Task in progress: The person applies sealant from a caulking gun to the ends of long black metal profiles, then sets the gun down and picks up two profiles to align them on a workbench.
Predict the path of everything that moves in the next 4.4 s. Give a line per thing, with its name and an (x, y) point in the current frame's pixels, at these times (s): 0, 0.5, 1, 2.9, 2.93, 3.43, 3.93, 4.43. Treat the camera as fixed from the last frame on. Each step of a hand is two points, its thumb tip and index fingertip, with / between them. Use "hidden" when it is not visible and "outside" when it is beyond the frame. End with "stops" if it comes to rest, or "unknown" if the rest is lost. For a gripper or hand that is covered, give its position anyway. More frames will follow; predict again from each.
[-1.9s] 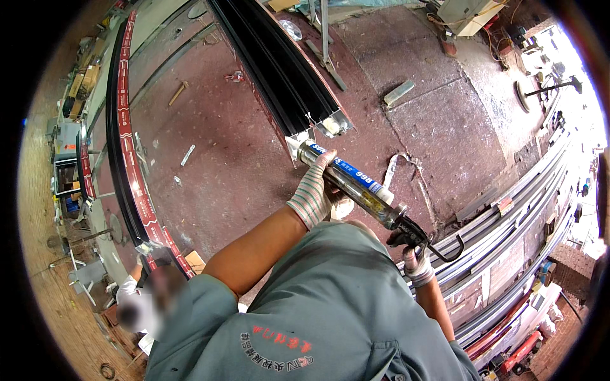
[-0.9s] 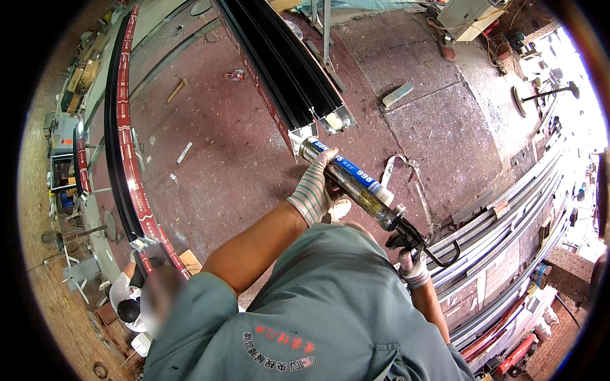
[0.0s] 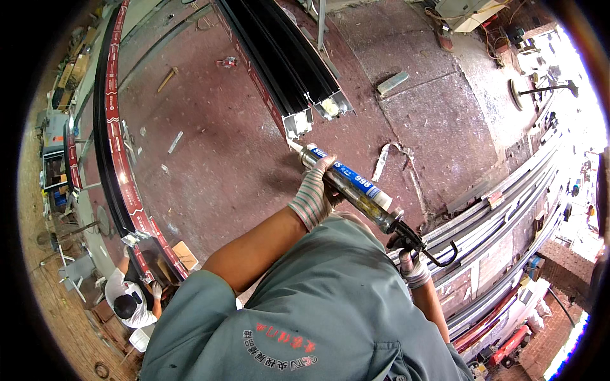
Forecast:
caulking gun with blue and white sealant tube: (367, 199) (369, 206) (371, 198) (376, 184) (376, 183) (376, 183) (384, 178) (385, 182)
left hand: (331, 156)/(333, 163) (332, 163)/(333, 168) (332, 154)/(334, 162) (339, 130)/(339, 143) (339, 130)/(338, 143) (339, 128)/(340, 142) (352, 126)/(351, 140) (353, 133)/(353, 147)
right hand: (400, 252)/(394, 245) (401, 256)/(398, 247) (401, 250)/(397, 242) (404, 242)/(396, 232) (404, 242)/(396, 232) (404, 242)/(395, 233) (408, 236)/(401, 225) (409, 239)/(400, 228)

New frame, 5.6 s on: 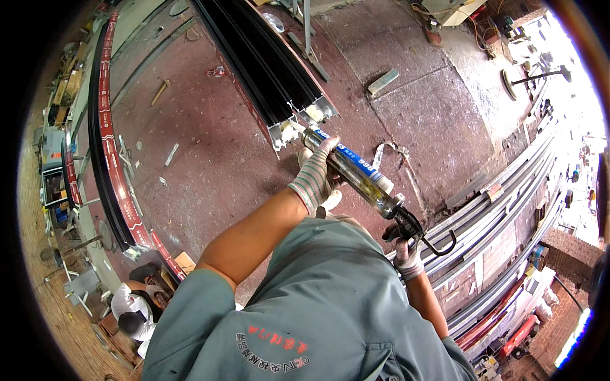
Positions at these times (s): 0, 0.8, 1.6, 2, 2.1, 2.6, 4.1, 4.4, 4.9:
caulking gun with blue and white sealant tube: (371, 185) (365, 201) (363, 200) (356, 201) (358, 201) (373, 200) (379, 184) (370, 184) (369, 186)
left hand: (334, 136)/(335, 149) (329, 156)/(331, 163) (323, 151)/(335, 159) (321, 156)/(337, 169) (319, 157)/(337, 170) (329, 147)/(336, 159) (355, 130)/(353, 142) (338, 131)/(342, 143) (336, 129)/(339, 138)
right hand: (396, 239)/(390, 232) (395, 248)/(390, 244) (398, 255)/(393, 230) (399, 250)/(390, 227) (393, 248)/(389, 228) (414, 256)/(405, 231) (400, 248)/(395, 230) (395, 245)/(395, 227) (387, 248)/(393, 224)

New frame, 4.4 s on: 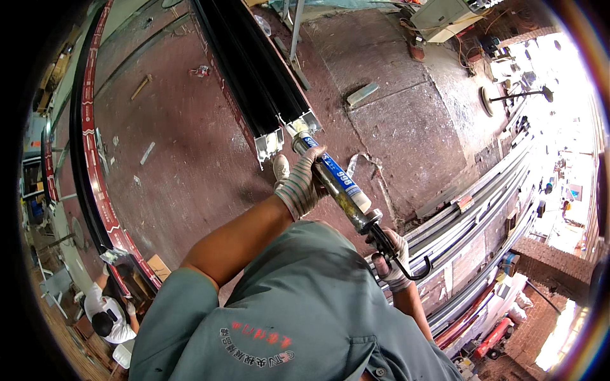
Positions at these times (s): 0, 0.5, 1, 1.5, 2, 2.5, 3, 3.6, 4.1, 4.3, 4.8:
caulking gun with blue and white sealant tube: (351, 198) (349, 200) (348, 203) (344, 205) (344, 207) (343, 207) (345, 211) (347, 214) (352, 214) (350, 212) (344, 206)
left hand: (323, 146)/(324, 157) (321, 144)/(322, 153) (316, 145)/(324, 155) (313, 149)/(319, 153) (313, 151)/(320, 155) (311, 152)/(319, 156) (317, 159)/(323, 162) (322, 162)/(323, 164) (326, 162)/(333, 167) (324, 160)/(332, 164) (315, 151)/(325, 156)
right hand: (373, 255)/(372, 239) (365, 258)/(370, 235) (361, 261)/(370, 238) (358, 263)/(369, 239) (359, 261)/(370, 240) (362, 258)/(369, 240) (363, 261)/(371, 243) (360, 268)/(373, 246) (368, 264)/(376, 247) (367, 263)/(375, 245) (364, 256)/(371, 239)

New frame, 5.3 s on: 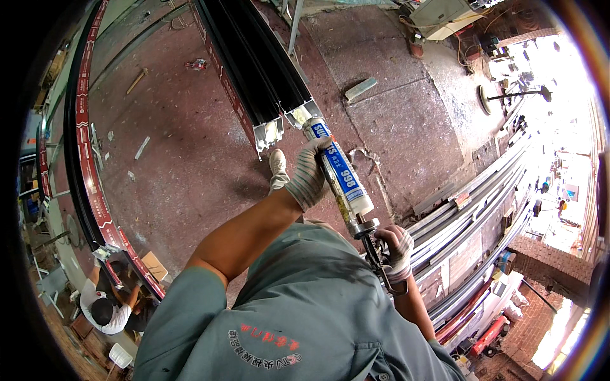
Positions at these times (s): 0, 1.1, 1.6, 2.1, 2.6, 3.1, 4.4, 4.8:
caulking gun with blue and white sealant tube: (354, 197) (361, 194) (362, 194) (365, 201) (366, 208) (364, 202) (354, 199) (358, 207)
left hand: (326, 137)/(336, 145) (340, 132)/(344, 138) (341, 134)/(345, 142) (346, 145)/(348, 149) (350, 152)/(352, 158) (346, 147)/(350, 153) (331, 141)/(339, 150) (342, 154)/(310, 149)
right hand: (373, 248)/(378, 233) (374, 247)/(382, 232) (373, 249)/(381, 233) (372, 255)/(381, 240) (373, 258)/(381, 246) (372, 254)/(380, 242) (367, 254)/(374, 238) (367, 260)/(377, 243)

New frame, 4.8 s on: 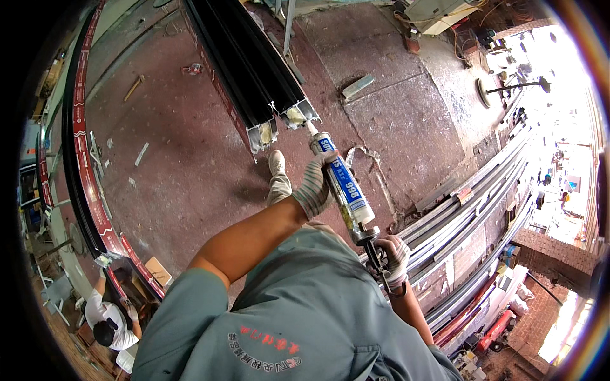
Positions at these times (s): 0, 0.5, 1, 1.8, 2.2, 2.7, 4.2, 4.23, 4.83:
caulking gun with blue and white sealant tube: (356, 207) (351, 208) (353, 208) (347, 202) (351, 207) (364, 206) (392, 223) (392, 226) (389, 243)
left hand: (337, 153)/(306, 150) (325, 155)/(332, 161) (331, 155)/(335, 157) (316, 148)/(326, 155) (322, 154)/(332, 160) (345, 151)/(349, 157) unknown
right hand: (368, 260)/(377, 243) (366, 262)/(374, 244) (367, 261)/(375, 245) (368, 252)/(373, 237) (367, 260)/(375, 241) (368, 263)/(379, 241) (393, 239)/(393, 237) (394, 240)/(393, 239) (379, 272)/(370, 274)

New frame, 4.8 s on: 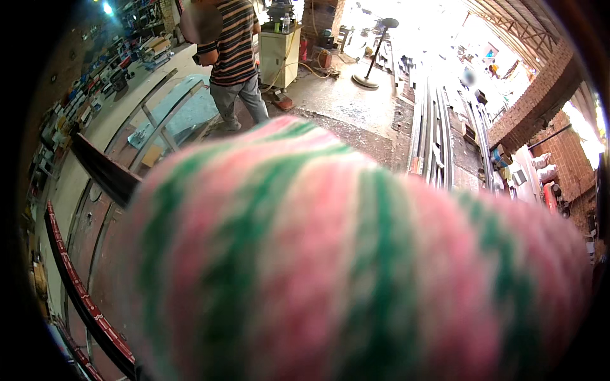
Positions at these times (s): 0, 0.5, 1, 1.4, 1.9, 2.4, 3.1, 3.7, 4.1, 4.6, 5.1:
caulking gun with blue and white sealant tube: (362, 262) (371, 271) (340, 198) (297, 120) (249, 98) (212, 90) (209, 108) (201, 82) (201, 80) hidden hidden
right hand: (376, 287)/(374, 293) (377, 276)/(377, 280) (360, 203)/(359, 212) (315, 128)/(315, 129) (261, 98)/(262, 100) (218, 90)/(217, 90) (223, 110)/(222, 111) (258, 69)/(258, 70) (259, 72)/(259, 74) (240, 57)/(242, 58) (214, 64)/(215, 66)

